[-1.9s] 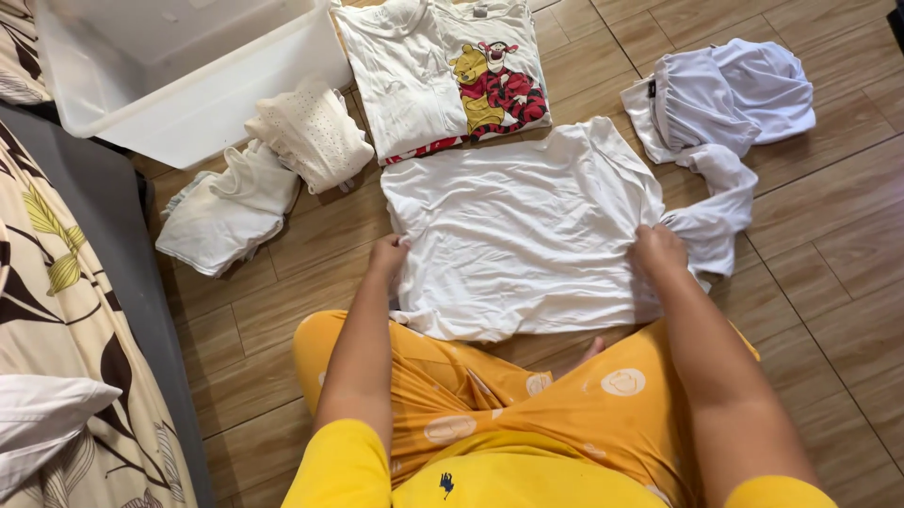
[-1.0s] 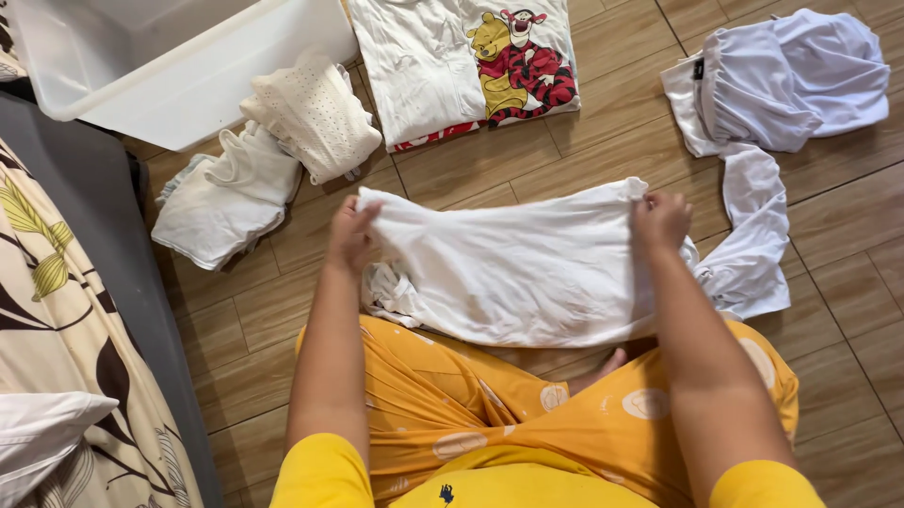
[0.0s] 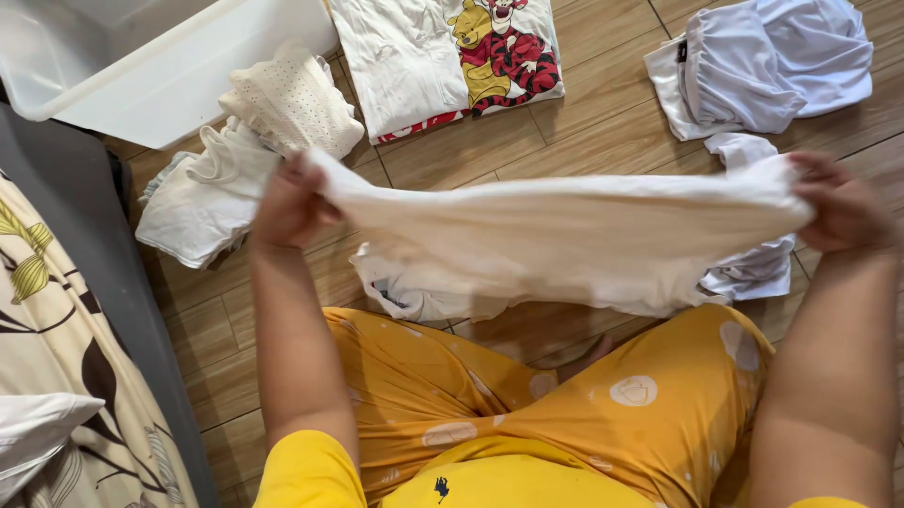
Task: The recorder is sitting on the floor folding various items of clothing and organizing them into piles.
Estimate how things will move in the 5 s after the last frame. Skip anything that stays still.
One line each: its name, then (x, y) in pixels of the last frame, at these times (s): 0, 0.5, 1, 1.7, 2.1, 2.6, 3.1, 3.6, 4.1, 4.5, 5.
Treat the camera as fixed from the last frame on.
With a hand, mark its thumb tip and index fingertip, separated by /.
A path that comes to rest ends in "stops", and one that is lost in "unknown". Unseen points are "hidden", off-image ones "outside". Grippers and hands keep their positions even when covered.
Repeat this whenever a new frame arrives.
white T-shirt with logo trim: (554, 237) (508, 256) (514, 189) (553, 145) (547, 143) (538, 224) (534, 232) (533, 230) (533, 229) (522, 231) (532, 233)
left hand: (326, 171)/(336, 158) (386, 159)/(387, 156) (361, 82)/(350, 68) (412, 206)/(399, 183) (398, 208)/(388, 209) (377, 278)/(372, 270) (400, 236)/(392, 235) (358, 232)/(356, 233) (374, 228)/(371, 212) (338, 222)/(333, 207) (338, 218)/(346, 208)
right hand: (791, 190)/(786, 166) (636, 189)/(637, 179) (699, 123)/(716, 114) (702, 214)/(734, 208) (693, 219)/(714, 212) (708, 265)/(710, 261) (649, 226)/(658, 203) (677, 220)/(695, 213) (675, 215)/(692, 213) (694, 196)/(724, 192) (707, 195)/(715, 192)

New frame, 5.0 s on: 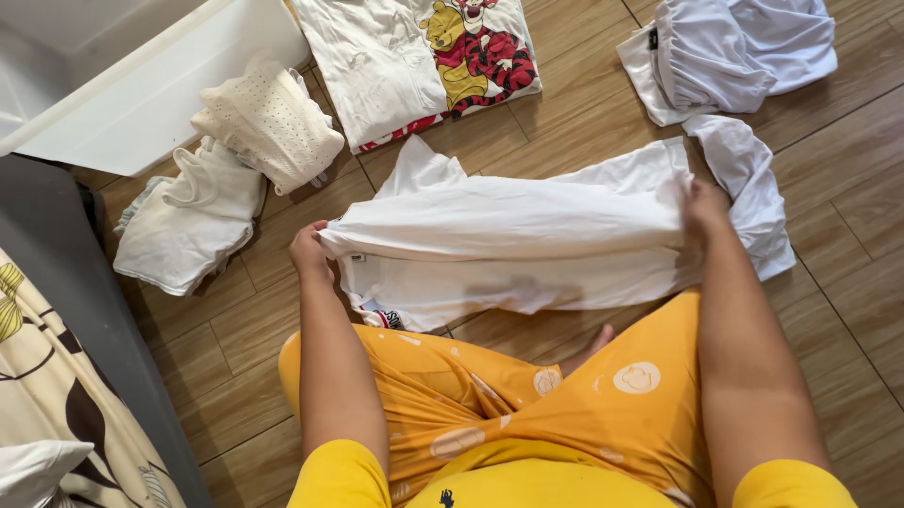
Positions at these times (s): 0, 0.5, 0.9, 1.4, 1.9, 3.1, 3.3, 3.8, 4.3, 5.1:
white T-shirt with logo trim: (511, 233) (513, 231) (531, 67) (511, 191) (514, 202) (546, 216) (545, 218) (538, 223) (537, 226) (523, 227)
left hand: (316, 231)/(322, 221) (304, 196)/(314, 190) (143, 39)/(144, 29) (330, 266)/(322, 249) (330, 290)/(331, 279) (393, 276)/(394, 278) (405, 276)/(409, 282) (380, 243)/(409, 266) (400, 278)/(374, 250) (374, 279)/(330, 267)
right hand: (677, 183)/(685, 180) (704, 145)/(704, 137) outside (684, 219)/(696, 190) (684, 244)/(702, 226) (441, 209)/(443, 201) (428, 205)/(437, 176) (422, 277)/(419, 273) (470, 272)/(481, 262) (634, 246)/(644, 242)

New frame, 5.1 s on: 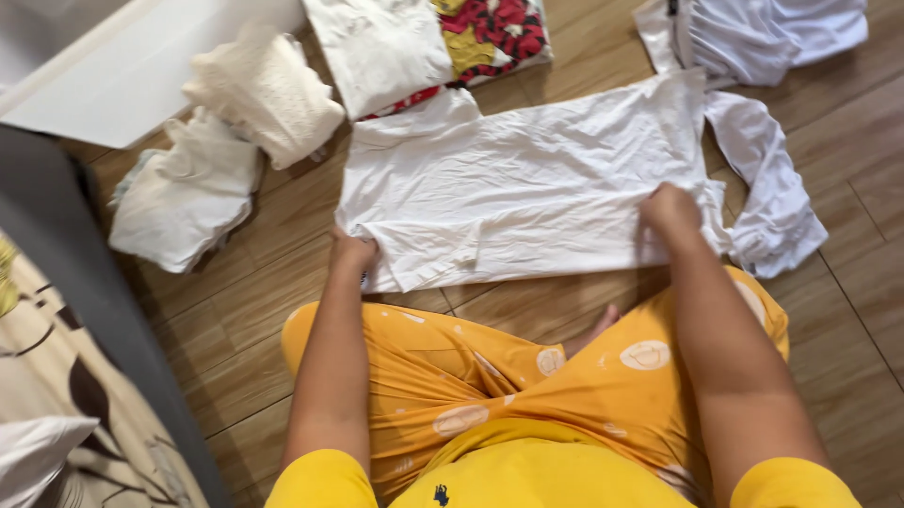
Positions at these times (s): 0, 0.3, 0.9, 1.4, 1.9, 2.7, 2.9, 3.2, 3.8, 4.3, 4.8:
white T-shirt with logo trim: (525, 186) (515, 176) (515, 182) (515, 179) (522, 174) (544, 194) (544, 198) (552, 211) (509, 206) (494, 205) (487, 204)
left hand: (375, 240)/(331, 229) (351, 235)/(317, 236) (368, 190)/(367, 180) (358, 124)/(342, 122) (347, 112)/(348, 113) (370, 234)/(368, 220) (362, 207)/(353, 212) (366, 188)/(361, 201) (338, 181)/(327, 176) (452, 202)/(440, 175) (467, 207)/(446, 172)
right hand: (639, 204)/(650, 201) (701, 206)/(710, 208) (660, 156)/(656, 151) (662, 97)/(659, 86) (692, 85)/(695, 80) (718, 191)/(713, 181) (683, 182)/(681, 169) (629, 178)/(647, 160) (635, 173)/(665, 148) (656, 136)/(667, 140) (661, 156)/(679, 166)

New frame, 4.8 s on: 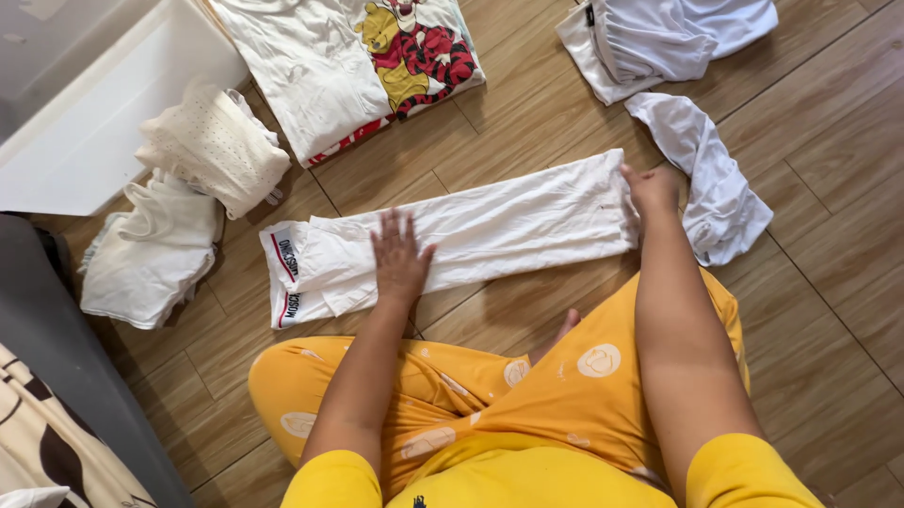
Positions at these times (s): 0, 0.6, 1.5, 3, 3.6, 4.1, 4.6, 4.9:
white T-shirt with logo trim: (455, 237) (448, 230) (449, 230) (439, 237) (445, 236) (393, 246) (462, 229) (496, 198)
left hand: (434, 244)/(409, 212) (464, 265)/(452, 225) (467, 260)/(463, 249) (371, 225)/(357, 222) (398, 260)/(340, 229) (437, 225)/(444, 222) (410, 240)/(431, 208) (435, 233)/(450, 207)
right hand: (622, 171)/(642, 179) (620, 168)/(610, 174) (588, 197)/(608, 209) (494, 228)/(500, 198) (501, 219)/(525, 186) (445, 267)/(442, 260) (528, 210)/(474, 217) (544, 184)/(522, 172)

